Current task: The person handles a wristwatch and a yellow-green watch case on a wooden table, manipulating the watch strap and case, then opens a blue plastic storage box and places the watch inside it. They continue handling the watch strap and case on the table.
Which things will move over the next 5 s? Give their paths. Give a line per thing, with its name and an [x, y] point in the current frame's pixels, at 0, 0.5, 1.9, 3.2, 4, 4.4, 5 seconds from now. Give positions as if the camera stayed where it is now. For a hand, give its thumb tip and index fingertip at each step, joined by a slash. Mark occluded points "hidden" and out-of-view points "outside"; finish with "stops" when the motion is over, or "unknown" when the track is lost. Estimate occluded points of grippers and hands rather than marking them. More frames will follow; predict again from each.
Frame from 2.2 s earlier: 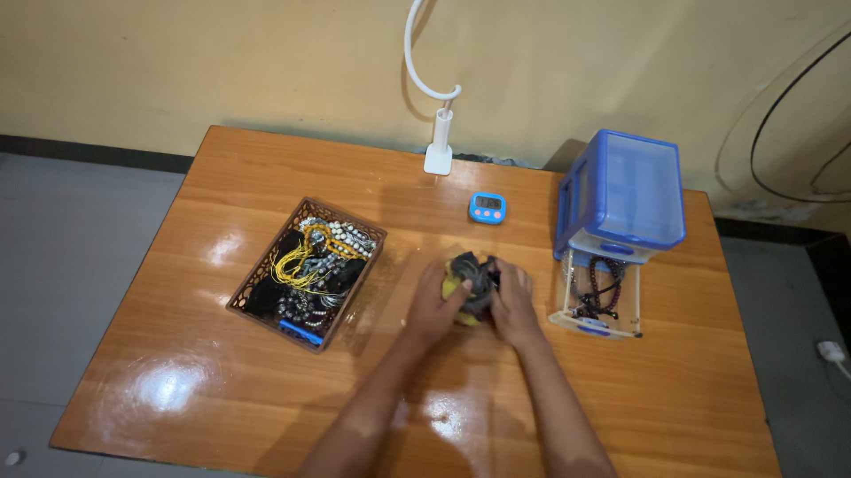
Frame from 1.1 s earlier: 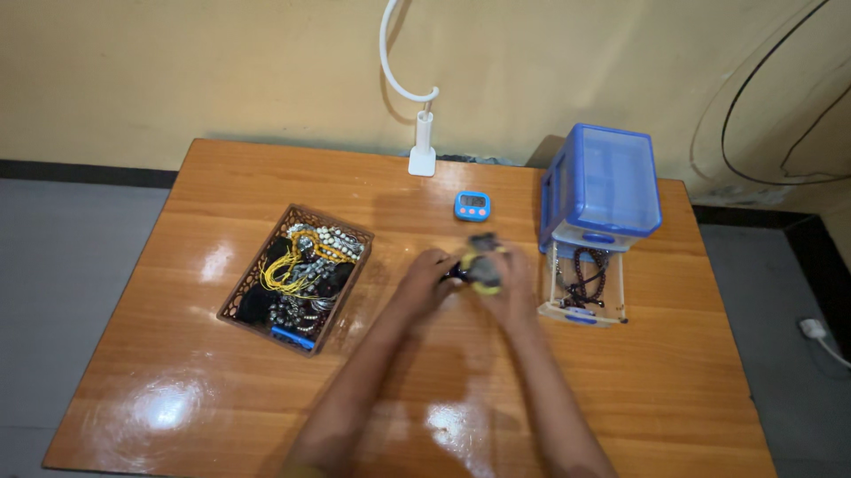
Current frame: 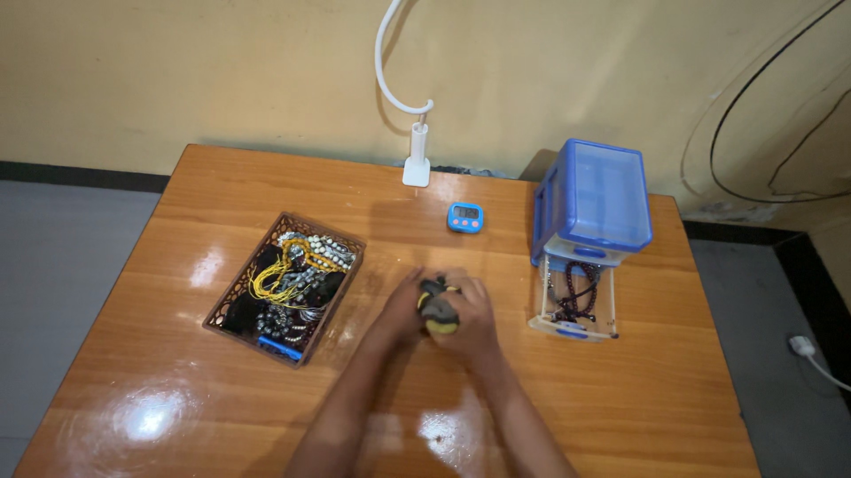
yellow-green and grey cloth pouch: [437, 304] [447, 302] [463, 311] [454, 292] [480, 278] [484, 283] [452, 284]
left hand: [447, 312]/[456, 293] [445, 326]/[454, 294] [446, 318]/[455, 295] [447, 323]/[454, 300] [448, 307]/[448, 280] [442, 306]/[444, 276] [439, 310]/[441, 286]
right hand: [437, 315]/[443, 297] [445, 315]/[446, 291] [472, 337]/[464, 296] [460, 316]/[448, 290] [458, 292]/[467, 278] [461, 297]/[469, 285] [437, 316]/[440, 298]

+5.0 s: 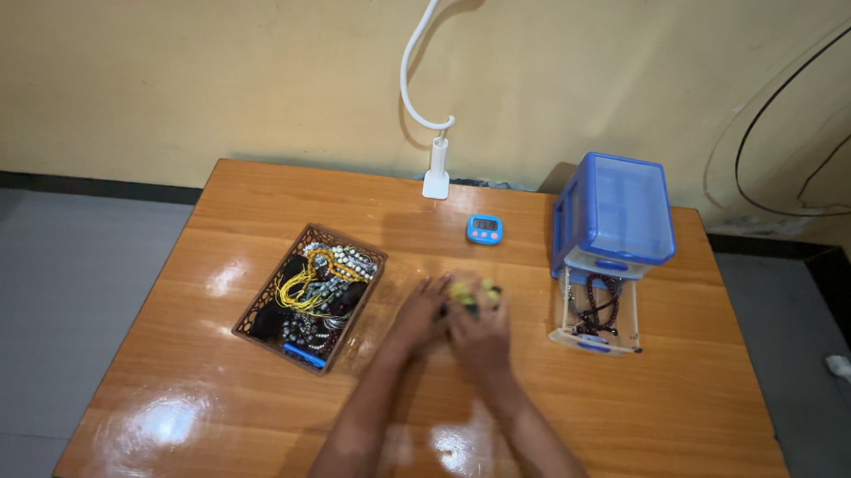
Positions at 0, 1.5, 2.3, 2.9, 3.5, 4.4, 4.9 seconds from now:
yellow-green and grey cloth pouch: [471, 293] [468, 296] [466, 298] [506, 288] [477, 301] [459, 302] [490, 297]
right hand: [456, 325]/[459, 308] [459, 314]/[456, 301] [460, 320]/[459, 304] [487, 298]/[492, 284] [465, 316]/[469, 300] [456, 327]/[454, 314] [476, 311]/[478, 299]

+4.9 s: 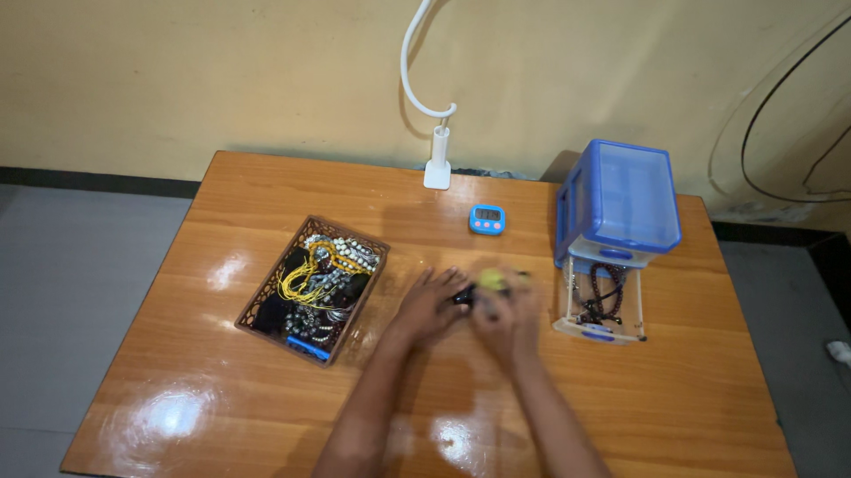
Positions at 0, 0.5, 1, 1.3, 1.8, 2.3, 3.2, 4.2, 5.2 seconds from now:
yellow-green and grey cloth pouch: [493, 287] [513, 285] [482, 288] [512, 281] [484, 289] [475, 287] [510, 281] [474, 288] [513, 280]
left hand: [465, 311]/[469, 281] [465, 311]/[470, 281] [464, 309]/[468, 284] [464, 305]/[466, 285] [465, 313]/[471, 284] [460, 320]/[467, 305] [465, 313]/[471, 288] [457, 312]/[467, 296] [463, 308]/[470, 284]
right hand: [479, 302]/[481, 290] [488, 300]/[494, 286] [475, 305]/[476, 288] [493, 301]/[497, 281] [475, 306]/[475, 289] [467, 311]/[465, 294] [488, 298]/[490, 280] [468, 305]/[465, 291] [488, 294]/[493, 280]

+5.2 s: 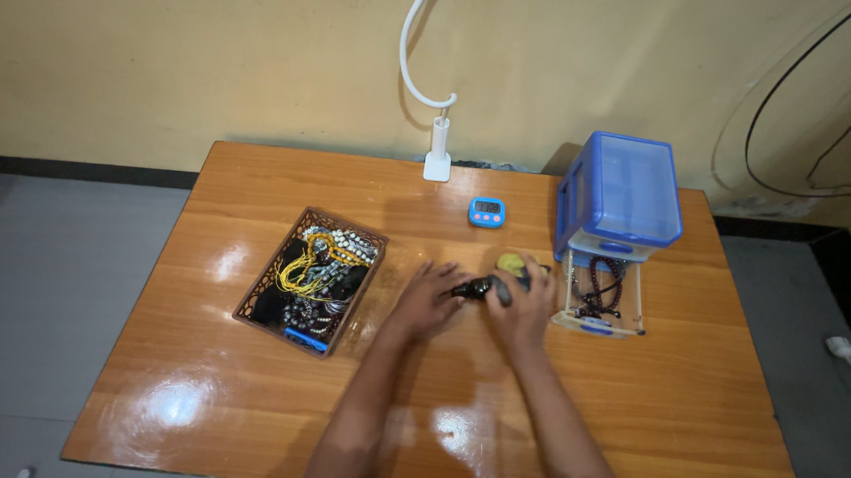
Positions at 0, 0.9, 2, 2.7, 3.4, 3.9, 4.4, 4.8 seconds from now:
yellow-green and grey cloth pouch: [512, 275] [481, 283] [478, 283] [506, 273] [497, 278] [509, 275] [480, 282] [479, 279]
glossy black accessory (watch or sunglasses): [472, 288] hidden [452, 294] [471, 286] [467, 287] [475, 288] hidden hidden
right hand: [487, 289]/[492, 275] [469, 305]/[469, 293] [469, 304]/[468, 287] [489, 292]/[491, 276] [473, 296]/[477, 291] [489, 291]/[492, 276] [469, 300]/[472, 285] [467, 301]/[469, 283]

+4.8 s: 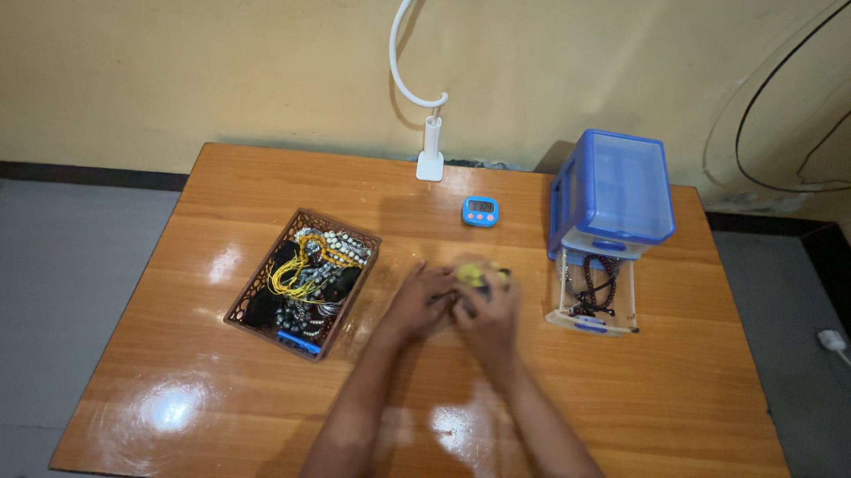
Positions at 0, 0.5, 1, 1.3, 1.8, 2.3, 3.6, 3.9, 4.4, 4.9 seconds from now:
yellow-green and grey cloth pouch: [473, 279] [460, 288] [520, 270] [499, 275] [504, 272] [489, 275] [469, 278] [490, 269] [497, 278] [488, 275]
glossy black accessory (watch or sunglasses): hidden hidden [472, 276] [466, 276] [470, 280] [462, 283] [447, 290] [460, 285] [449, 270] [497, 257]
left hand: [453, 299]/[464, 284] [458, 318]/[462, 282] [457, 292]/[461, 270] [454, 289]/[454, 270] [454, 291]/[456, 274] [456, 292]/[457, 275] [455, 301]/[457, 279] [454, 300]/[457, 278] [443, 279]/[436, 257] [493, 266]/[486, 233]
right hand: [462, 301]/[463, 282] [450, 311]/[448, 292] [495, 283]/[503, 269] [480, 291]/[485, 271] [485, 287]/[490, 270] [473, 292]/[477, 274] [467, 294]/[467, 276] [478, 284]/[483, 264] [476, 292]/[492, 266] [550, 297]/[571, 268]

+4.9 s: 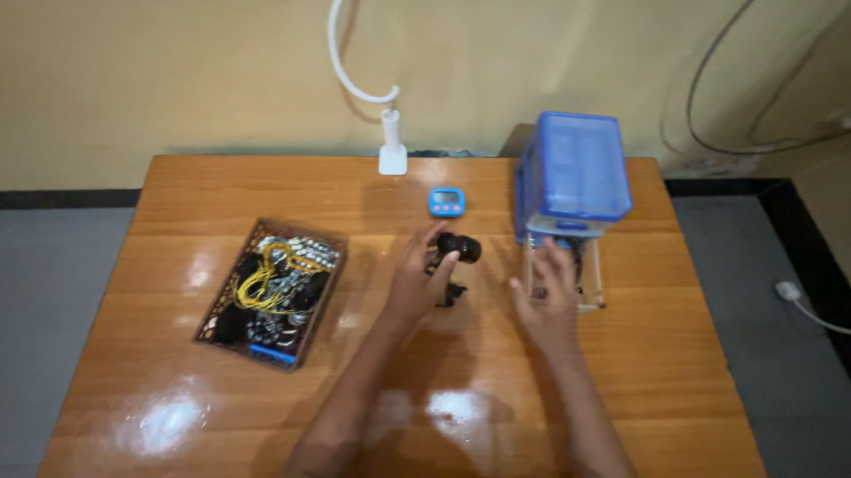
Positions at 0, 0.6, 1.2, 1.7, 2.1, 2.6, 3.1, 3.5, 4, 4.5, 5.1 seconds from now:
glossy black accessory (watch or sunglasses): [456, 248] [550, 251] [558, 252] [552, 252] [562, 260] [562, 262] [560, 268] [553, 267] stops
left hand: [453, 257]/[443, 225] [554, 252]/[555, 228] [556, 246]/[560, 231] [550, 247]/[553, 232] [554, 246]/[557, 232] [555, 243]/[556, 235] [547, 260]/[559, 255] [544, 291]/[556, 260] [541, 278]/[557, 251] [543, 280]/[558, 253] [534, 268]/[551, 250]
right hand: [511, 283]/[529, 253] [557, 289]/[584, 250] [553, 290]/[579, 247] [558, 288]/[581, 246] [553, 279]/[571, 243] [550, 282]/[574, 243] [546, 284]/[561, 257] [568, 281]/[559, 258] [569, 279]/[563, 254] stops

